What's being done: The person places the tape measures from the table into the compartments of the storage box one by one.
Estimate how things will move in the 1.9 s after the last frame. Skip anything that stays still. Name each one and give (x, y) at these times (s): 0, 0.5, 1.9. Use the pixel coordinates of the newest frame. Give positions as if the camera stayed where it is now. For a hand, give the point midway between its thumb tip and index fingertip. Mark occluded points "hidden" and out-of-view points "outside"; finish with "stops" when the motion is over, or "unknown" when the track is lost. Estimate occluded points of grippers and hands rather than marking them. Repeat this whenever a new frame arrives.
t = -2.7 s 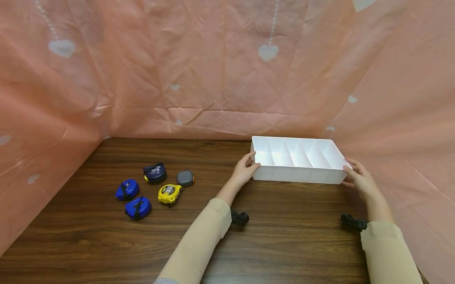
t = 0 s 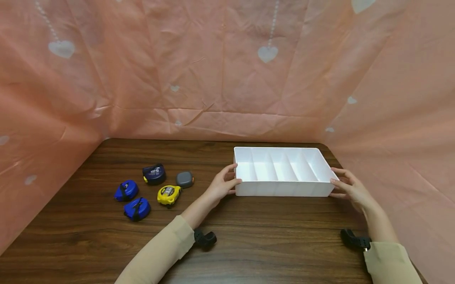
white storage box with compartments: (283, 171) (279, 174) (263, 179)
left hand: (244, 171) (239, 174) (222, 181)
right hand: (334, 175) (330, 177) (314, 179)

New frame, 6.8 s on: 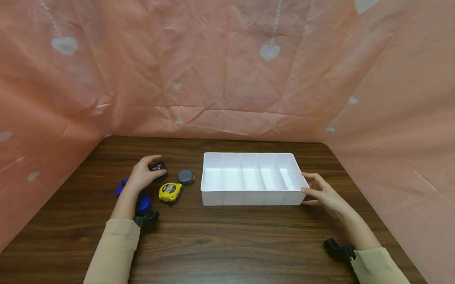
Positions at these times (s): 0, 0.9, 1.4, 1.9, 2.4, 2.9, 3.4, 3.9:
dark navy tape measure with yellow button: (156, 171) (157, 170) (157, 170) (157, 170) (157, 170) (157, 167) (158, 164) (159, 162)

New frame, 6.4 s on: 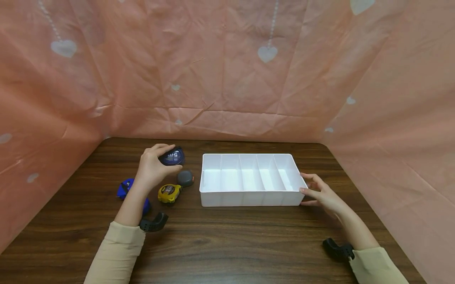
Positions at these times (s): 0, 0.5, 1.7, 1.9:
dark navy tape measure with yellow button: (172, 157) (179, 159) (193, 166) (196, 169)
left hand: (182, 156) (189, 158) (204, 167) (206, 168)

